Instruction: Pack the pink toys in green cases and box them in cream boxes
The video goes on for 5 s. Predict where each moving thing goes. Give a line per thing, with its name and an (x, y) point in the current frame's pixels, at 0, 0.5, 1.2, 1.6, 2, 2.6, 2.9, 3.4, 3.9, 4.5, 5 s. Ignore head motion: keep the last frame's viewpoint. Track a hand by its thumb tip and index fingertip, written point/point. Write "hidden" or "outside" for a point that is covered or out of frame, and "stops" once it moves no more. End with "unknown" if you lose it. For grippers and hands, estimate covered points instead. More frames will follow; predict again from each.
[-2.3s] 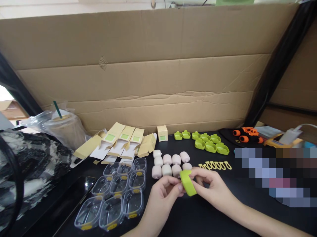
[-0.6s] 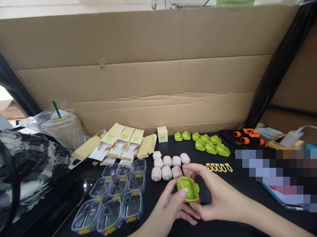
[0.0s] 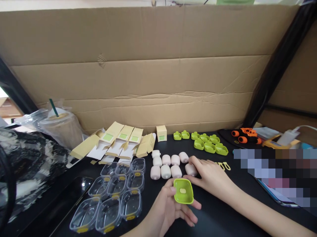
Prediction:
green case lid: (183, 191) (181, 190) (180, 194) (180, 197) (182, 199) (190, 204) (190, 207) (190, 206) (179, 191) (184, 190) (196, 180)
pink toy: (191, 169) (189, 184) (185, 187) (188, 191) (187, 190) (189, 198) (189, 202) (189, 201) (178, 191) (184, 196) (189, 180)
left hand: (177, 184)/(185, 184) (176, 181)/(194, 191) (175, 182)/(196, 198) (179, 183)/(196, 196) (179, 185)/(196, 197) (184, 194)/(190, 194) (184, 197)/(190, 197) (183, 195)/(192, 197) (184, 185)/(185, 186) (194, 207)/(187, 184) (197, 215)/(190, 187)
right hand: (188, 174)/(190, 168) (196, 190)/(187, 176) (192, 192)/(179, 180) (186, 203)/(180, 183) (186, 199)/(179, 183) (192, 206)/(178, 195) (194, 209)/(181, 202) (192, 209)/(184, 205) (192, 196)/(186, 185) (194, 212)/(180, 183) (190, 193)/(189, 173)

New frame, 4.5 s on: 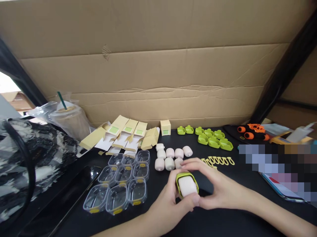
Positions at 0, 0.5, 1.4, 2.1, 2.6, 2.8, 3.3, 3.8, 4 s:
green case lid: (187, 181) (201, 173) (198, 161) (190, 174) (188, 176) (187, 177) (187, 179) stops
yellow loop strap: hidden hidden (207, 162) (193, 166) (188, 171) (186, 171) stops
pink toy: (188, 186) (192, 170) (190, 163) hidden hidden hidden hidden hidden hidden
clear plastic case: (137, 190) (137, 190) (177, 184) (185, 185) (183, 185) (182, 186) (185, 188) stops
left hand: (197, 197)/(190, 176) (200, 203)/(193, 179) (177, 198)/(179, 201) (188, 190)/(183, 169) (185, 191)/(183, 169) (184, 192)/(183, 171) (182, 192)/(185, 173) (181, 192)/(185, 175) (180, 191)/(183, 174)
right hand: (196, 201)/(184, 174) (193, 183)/(192, 165) (192, 169)/(194, 157) (189, 184)/(183, 163) (186, 188)/(182, 171) (185, 188)/(183, 174) (186, 183)/(182, 176) (178, 146)/(174, 143) (155, 138)/(150, 132)

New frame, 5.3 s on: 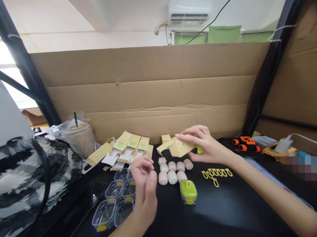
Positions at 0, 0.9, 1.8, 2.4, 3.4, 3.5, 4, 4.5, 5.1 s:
green case lid: (188, 189) (188, 189) (188, 189) (188, 189) (188, 189) (188, 189) (188, 189) (188, 189) (197, 185)
yellow loop strap: (189, 184) hidden hidden hidden hidden hidden hidden hidden (197, 183)
clear plastic case: (189, 198) (189, 198) (189, 198) (189, 198) (189, 198) (189, 198) (189, 198) (189, 198) (189, 182)
cream box: (179, 146) (174, 163) (181, 162) (181, 161) (188, 166) (188, 166) (189, 166) (173, 171) (195, 209)
left hand: (153, 168)/(153, 165) (164, 160)/(180, 158) (184, 176)/(170, 149) (175, 166)/(170, 152) (183, 175)/(176, 155) (184, 178)/(176, 155) (189, 185)/(178, 158) (177, 174)/(162, 151) (198, 232)/(192, 190)
right hand: (190, 150)/(176, 137) (192, 204)/(185, 175) (196, 191)/(187, 177) (194, 192)/(186, 187) (199, 184)/(195, 182) (198, 184)/(194, 180) (199, 186)/(192, 184) (202, 185)/(193, 181) (204, 200)/(193, 187)

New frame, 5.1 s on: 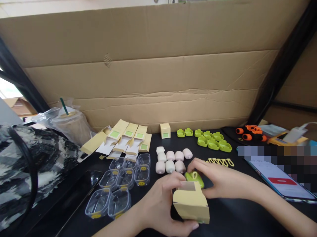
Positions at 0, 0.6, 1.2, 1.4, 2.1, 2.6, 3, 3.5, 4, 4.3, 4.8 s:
green case lid: (195, 178) (197, 159) (195, 177) (192, 179) (187, 182) (187, 183) hidden hidden hidden hidden hidden
yellow loop strap: (195, 175) (204, 156) (196, 171) (193, 173) (190, 177) (188, 180) hidden hidden hidden hidden hidden
clear plastic case: (187, 175) (187, 160) (189, 185) (189, 189) hidden hidden hidden hidden hidden hidden hidden
cream box: (191, 201) (193, 188) (195, 195) (193, 194) (192, 189) (191, 188) (193, 187) (191, 186) (190, 187) (190, 188) (191, 162)
left hand: (193, 224)/(190, 185) (192, 212)/(180, 173) (186, 202)/(181, 178) (187, 204)/(182, 178) (185, 202)/(180, 176) (185, 199)/(180, 173) (187, 203)/(186, 179) (186, 196)/(182, 184) (185, 197)/(182, 174) (184, 197)/(183, 181) (168, 180)/(167, 180)
right hand: (201, 191)/(191, 178) (197, 171)/(190, 150) (197, 195)/(187, 170) (196, 194)/(186, 175) (191, 180)/(193, 184) (195, 181)/(194, 171) (204, 173)/(193, 174) (189, 169)/(185, 172) (186, 168)/(183, 169) (186, 170)/(186, 174) (193, 165)/(187, 149)

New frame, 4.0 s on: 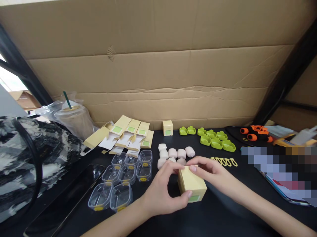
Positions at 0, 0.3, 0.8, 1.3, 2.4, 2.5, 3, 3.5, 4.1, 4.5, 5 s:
cream box: (192, 184) (192, 186) (195, 160) (157, 126) (159, 128) stops
green case lid: (206, 140) (206, 140) (206, 140) (206, 140) (206, 140) (206, 140) (206, 139) (186, 166) (188, 168) (186, 167) (189, 170)
yellow loop strap: hidden hidden hidden hidden hidden (206, 163) (206, 163) (208, 161) (210, 160) (192, 168) (188, 171)
left hand: (187, 194)/(185, 171) (186, 194)/(185, 179) (170, 177)/(170, 177) (188, 194)/(184, 199) (192, 217)/(196, 203) (190, 210)/(193, 193) (188, 199)/(191, 189) (185, 172)/(188, 167) (181, 168)/(188, 169) (184, 168)/(186, 166) (189, 176)/(187, 169)
right hand: (189, 166)/(185, 166) (188, 168)/(189, 172) (196, 163)/(191, 146) (156, 124)/(154, 119) (190, 156)/(188, 158) (200, 151)/(198, 154) (201, 140)/(204, 141) (190, 178)/(192, 182) (204, 160)/(207, 162) (191, 168)/(193, 165) (189, 171)/(189, 177)

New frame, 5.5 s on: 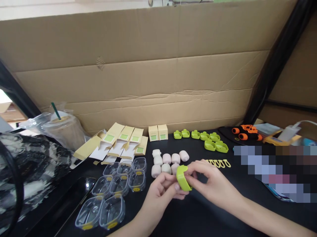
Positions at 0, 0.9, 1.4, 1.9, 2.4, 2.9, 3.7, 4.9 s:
green case lid: (184, 178) (188, 198) (187, 190) (187, 194) (186, 202) (178, 189) (178, 194) (182, 196)
yellow loop strap: (182, 183) (184, 196) (184, 188) (186, 193) (186, 200) hidden hidden hidden
pink toy: (177, 170) (177, 170) (177, 170) (177, 170) (178, 171) (186, 182) (179, 184) (183, 190)
left hand: (183, 184)/(182, 182) (188, 191)/(176, 191) (181, 183)/(178, 171) (181, 186)/(193, 192) (176, 189)/(190, 198) (174, 185)/(183, 184) (173, 180)/(191, 193) (177, 189)/(189, 193)
right hand: (185, 176)/(186, 184) (187, 213)/(179, 185) (196, 204)/(177, 175) (196, 188)/(179, 164) (179, 177)/(177, 171) (193, 184)/(184, 176) (181, 191)/(172, 180) (180, 196)/(172, 183)

